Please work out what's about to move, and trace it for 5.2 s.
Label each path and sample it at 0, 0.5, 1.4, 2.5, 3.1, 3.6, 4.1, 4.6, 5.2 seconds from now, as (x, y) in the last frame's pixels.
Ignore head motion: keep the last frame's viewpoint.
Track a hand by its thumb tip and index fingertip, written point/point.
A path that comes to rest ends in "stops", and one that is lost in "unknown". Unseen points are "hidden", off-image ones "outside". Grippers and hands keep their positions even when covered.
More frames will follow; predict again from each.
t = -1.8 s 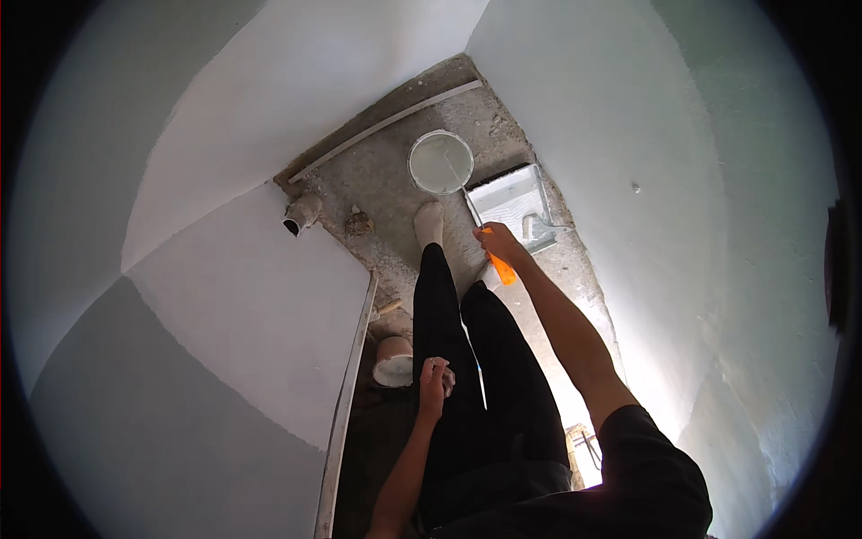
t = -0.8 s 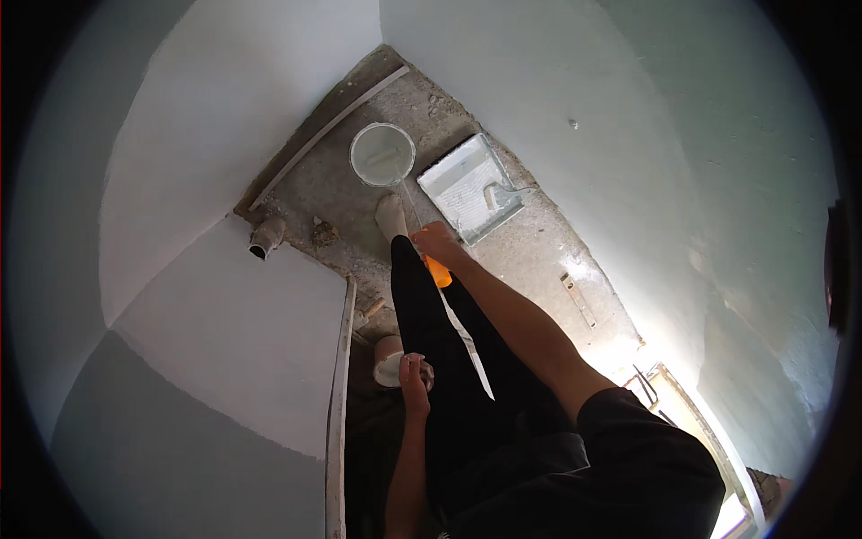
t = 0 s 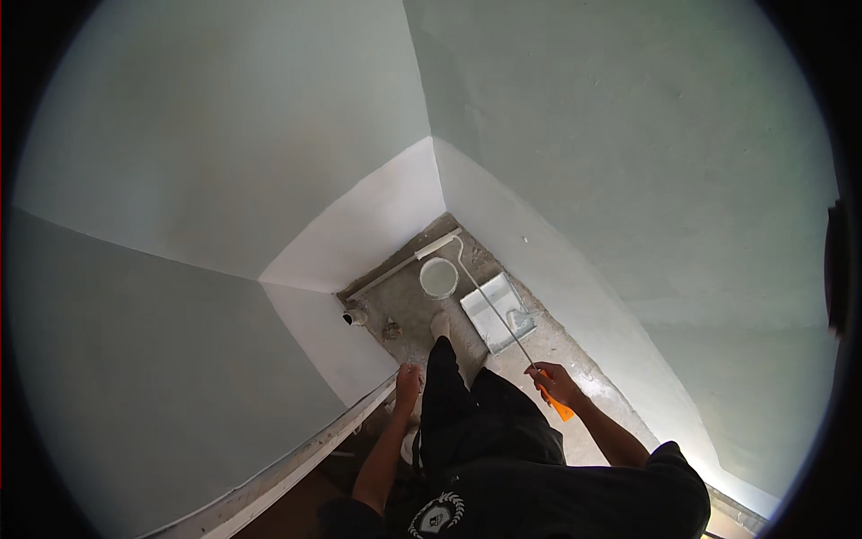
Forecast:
long paint roller with orange handle: (494, 311) (505, 228) (470, 126) (451, 160) (447, 177) (457, 165) (461, 138) (462, 122) (459, 171)
left hand: (418, 365)/(419, 370) (471, 270)/(476, 274) (445, 134)/(450, 155) (426, 159)/(422, 174) (427, 181)/(422, 198) (438, 166)/(432, 185) (439, 133)/(436, 154) (435, 115)/(431, 138) (438, 168)/(435, 187)
right hand: (532, 371)/(527, 377) (537, 345)/(537, 341) (425, 230)/(435, 239) (391, 242)/(397, 243) (389, 261)/(392, 263) (406, 242)/(418, 250) (419, 212)/(425, 216) (411, 199)/(418, 202) (415, 241)/(422, 244)

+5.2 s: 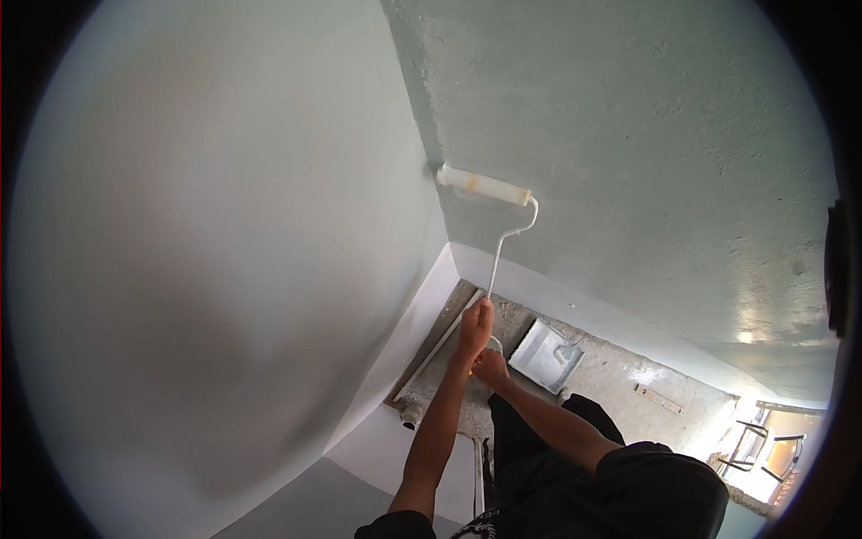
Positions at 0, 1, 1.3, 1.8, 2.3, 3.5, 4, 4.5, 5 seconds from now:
long paint roller with orange handle: (494, 274) (495, 228) (487, 265) (488, 243) (473, 93) (516, 122) (523, 163) (505, 240) (462, 118)
left hand: (486, 298)/(486, 316) (482, 261)/(483, 284) (483, 291)/(484, 313) (488, 270)/(490, 296) (477, 158)/(476, 208) (519, 202)/(520, 236) (529, 229)/(531, 263) (506, 283)/(508, 307) (457, 148)/(461, 181)
right hand: (469, 358)/(475, 356) (463, 326)/(470, 327) (466, 353)/(472, 351) (469, 341)/(478, 339) (446, 293)/(462, 295) (482, 301)/(495, 295) (489, 323)/(504, 317) (475, 361)/(492, 357) (432, 251)/(449, 257)

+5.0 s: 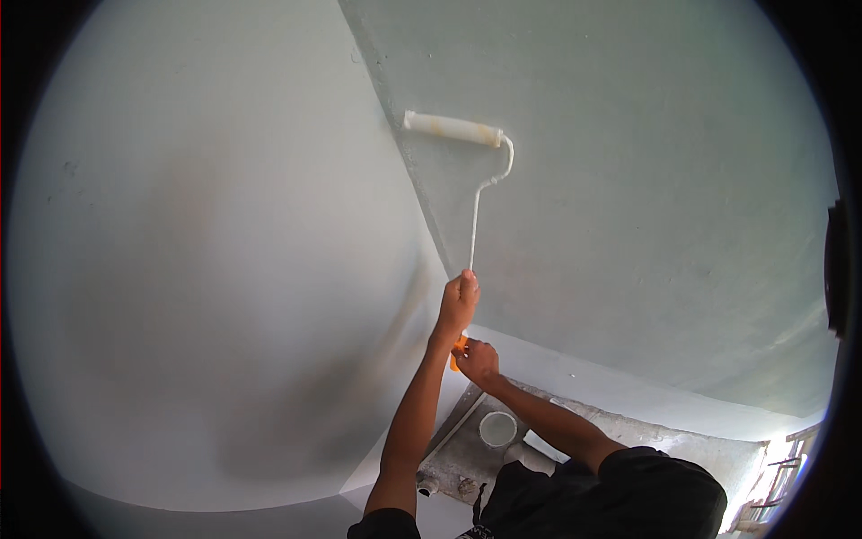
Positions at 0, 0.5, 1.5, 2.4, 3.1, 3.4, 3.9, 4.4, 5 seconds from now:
long paint roller with orange handle: (474, 244) (501, 369) (504, 366) (497, 362) (514, 391) (542, 407) (610, 439) (616, 428) (584, 416)
left hand: (467, 274)/(471, 299) (484, 382)/(483, 398) (486, 383)/(488, 395) (479, 387)/(480, 400) (502, 414)/(505, 430) (538, 418)/(548, 437) (615, 431)/(620, 440) (633, 424)/(627, 434) (602, 409)/(592, 413)
right hand: (450, 351)/(465, 355) (468, 433)/(475, 433) (472, 435)/(481, 434) (464, 439)/(472, 440) (497, 473)/(504, 472) (570, 494)/(569, 499) (638, 519)/(635, 528) (649, 514)/(645, 525) (629, 487)/(627, 497)

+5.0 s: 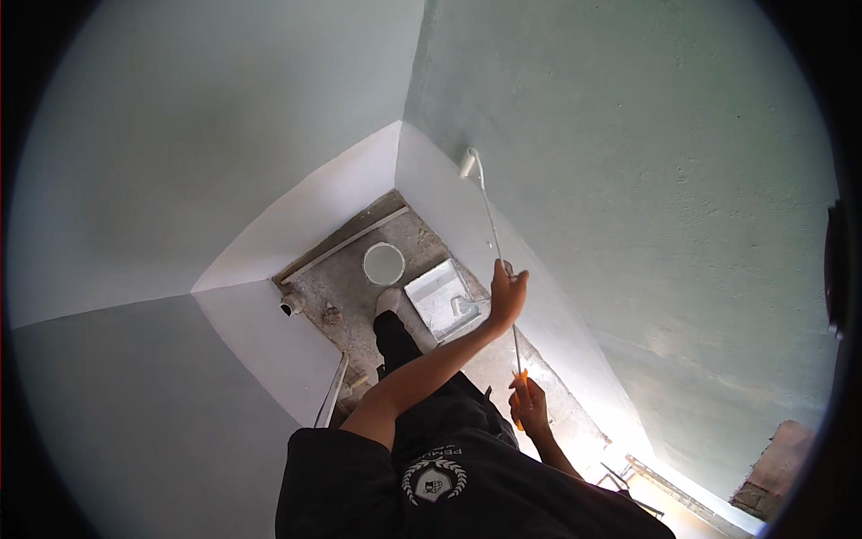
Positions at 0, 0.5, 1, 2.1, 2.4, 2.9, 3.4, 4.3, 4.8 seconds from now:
long paint roller with orange handle: (502, 269) (472, 228) (553, 331) (605, 408) (615, 408) (574, 366) (550, 367) (733, 365) (701, 363)
left hand: (524, 272)/(512, 270) (489, 223)/(480, 226) (565, 336)/(557, 331) (611, 433)/(598, 435) (624, 436)/(611, 438) (591, 384)/(575, 390) (564, 386)/(551, 394) (740, 401)/(719, 404) (707, 398)/(687, 400)
right hand: (519, 381)/(511, 391) (497, 331)/(491, 344) (560, 432)/(550, 439) (553, 465)/(532, 464) (560, 449)/(541, 452) (528, 401)/(507, 405) (506, 410)/(488, 416) (650, 400)/(624, 403) (623, 401)/(600, 405)

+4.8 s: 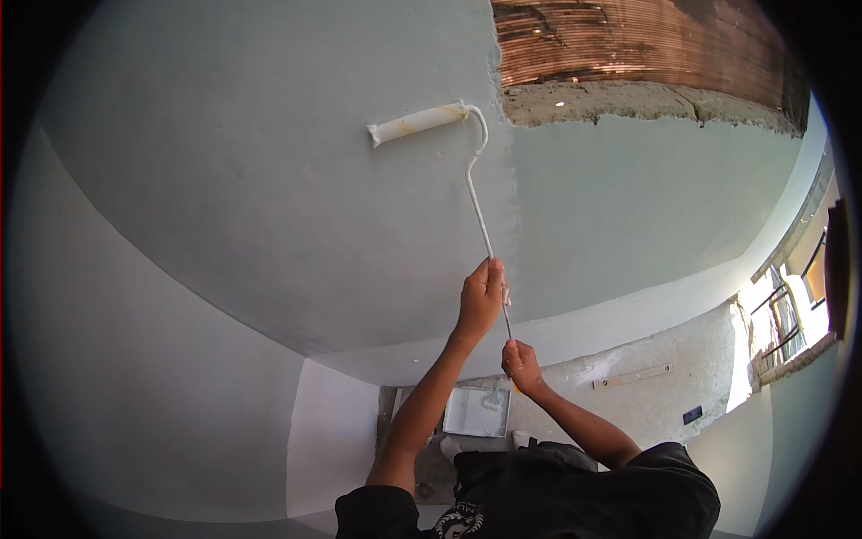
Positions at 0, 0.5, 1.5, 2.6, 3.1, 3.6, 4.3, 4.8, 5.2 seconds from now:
long paint roller with orange handle: (489, 252) (504, 318) (363, 377) (295, 373) (318, 386) (301, 409) (298, 406) (269, 405) (252, 402)
left hand: (494, 263)/(501, 285) (502, 331)/(507, 346) (355, 372)/(370, 369) (293, 377)/(303, 383) (329, 423)/(327, 420) (295, 465)/(300, 470) (286, 453)/(289, 467) (244, 432)/(239, 450) (221, 433)/(211, 450)
right hand: (510, 343)/(509, 364) (505, 392)/(506, 396) (450, 413)/(457, 410) (330, 405)/(336, 392) (304, 374)/(311, 382) (303, 373)/(306, 384) (304, 374)/(307, 384) (295, 368)/(295, 376) (287, 366)/(286, 374)

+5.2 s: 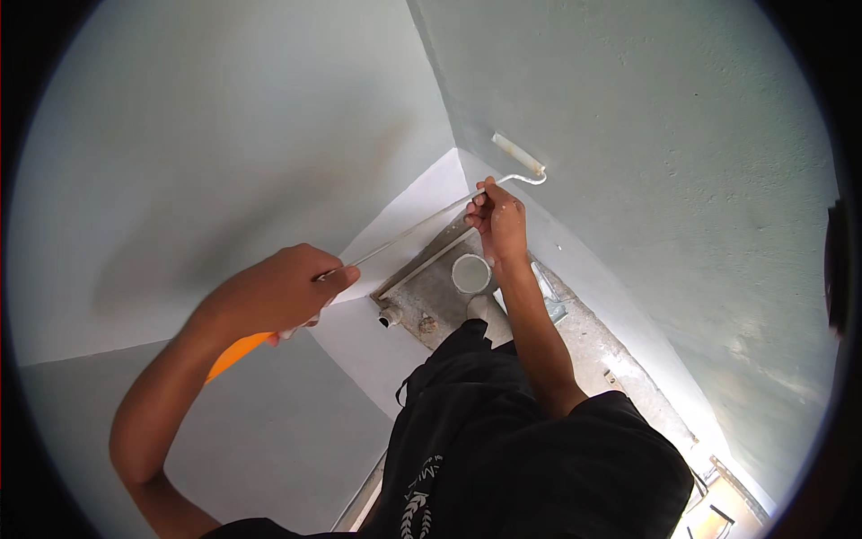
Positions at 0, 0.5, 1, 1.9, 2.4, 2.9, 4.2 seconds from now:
long paint roller with orange handle: (424, 221) (434, 201) (444, 205) (442, 195) (440, 208) (437, 211) (434, 202)
left hand: (349, 272)/(312, 304) (370, 235)/(328, 261) (402, 220)/(366, 242) (404, 219)/(364, 240) (391, 241)/(354, 268) (376, 259)/(350, 288) (387, 229)/(360, 251)
right hand: (492, 183)/(481, 190) (494, 176)/(484, 182) (499, 181)/(491, 187) (496, 164)/(486, 173) (496, 171)/(485, 180) (482, 175)/(470, 184) (478, 177)/(470, 185)

